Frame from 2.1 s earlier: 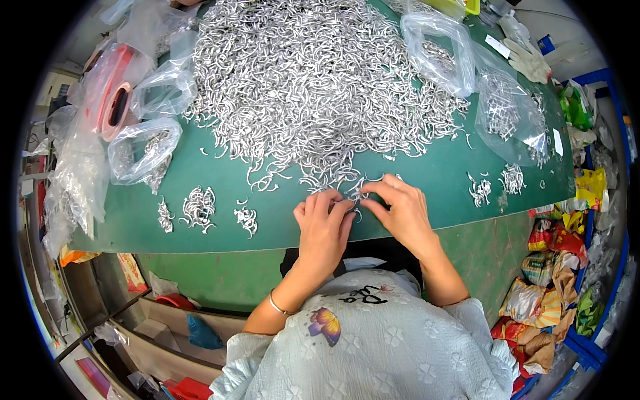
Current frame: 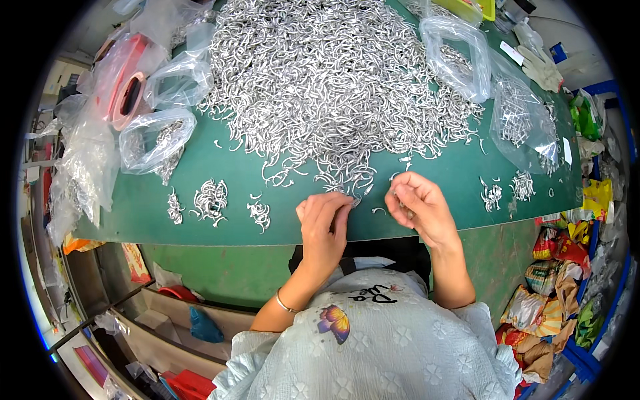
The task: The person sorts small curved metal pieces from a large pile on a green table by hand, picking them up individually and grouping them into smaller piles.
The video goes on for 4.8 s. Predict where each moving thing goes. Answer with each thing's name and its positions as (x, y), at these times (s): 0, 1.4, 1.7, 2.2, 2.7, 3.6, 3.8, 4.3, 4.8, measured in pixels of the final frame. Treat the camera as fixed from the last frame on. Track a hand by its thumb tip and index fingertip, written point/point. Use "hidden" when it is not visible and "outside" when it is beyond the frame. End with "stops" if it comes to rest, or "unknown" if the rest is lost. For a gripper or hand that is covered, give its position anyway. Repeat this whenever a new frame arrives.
small curved metal piece: hidden hidden hidden hidden (382, 196) (373, 195) (369, 198) hidden hidden
left hand: (346, 207)/(349, 199) (329, 207)/(330, 198) (326, 210)/(325, 196) (331, 212)/(333, 200) (353, 212)/(354, 197) (343, 204)/(345, 191) (342, 204)/(346, 191) (353, 212)/(365, 205) (343, 208)/(334, 189)
right hand: (391, 190)/(386, 192) (363, 205)/(369, 196) (355, 203)/(362, 200) (396, 178)/(385, 189) (393, 183)/(386, 193) (377, 200)/(380, 195) (370, 204)/(370, 201) (364, 206)/(368, 201) (408, 172)/(406, 197)

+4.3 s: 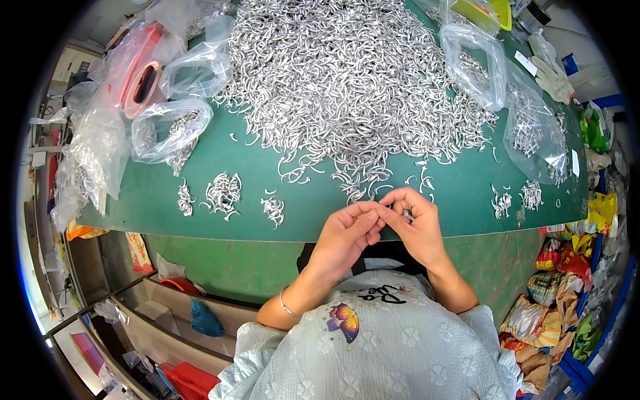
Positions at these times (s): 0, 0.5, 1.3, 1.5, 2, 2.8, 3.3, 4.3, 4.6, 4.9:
handful of curved metal pieces: (406, 213) (416, 208) hidden hidden hidden hidden hidden (348, 221) (350, 217) (356, 219)
left hand: (368, 212)/(380, 206) (357, 208)/(350, 189) (336, 205)/(333, 197) (337, 210)/(338, 199) (325, 211)/(331, 188) (330, 214)/(345, 203) (326, 222)/(338, 211) (338, 191)/(372, 177) (339, 191)/(372, 179) (347, 193)/(384, 181)
right hand: (379, 207)/(383, 202) (424, 175)/(420, 200) (361, 205)/(364, 196) (358, 206)/(362, 200) (359, 205)/(362, 197) (348, 215)/(347, 210) (351, 199)/(352, 195) (352, 225)/(344, 222) (371, 222)/(366, 199) (375, 227)/(366, 209)

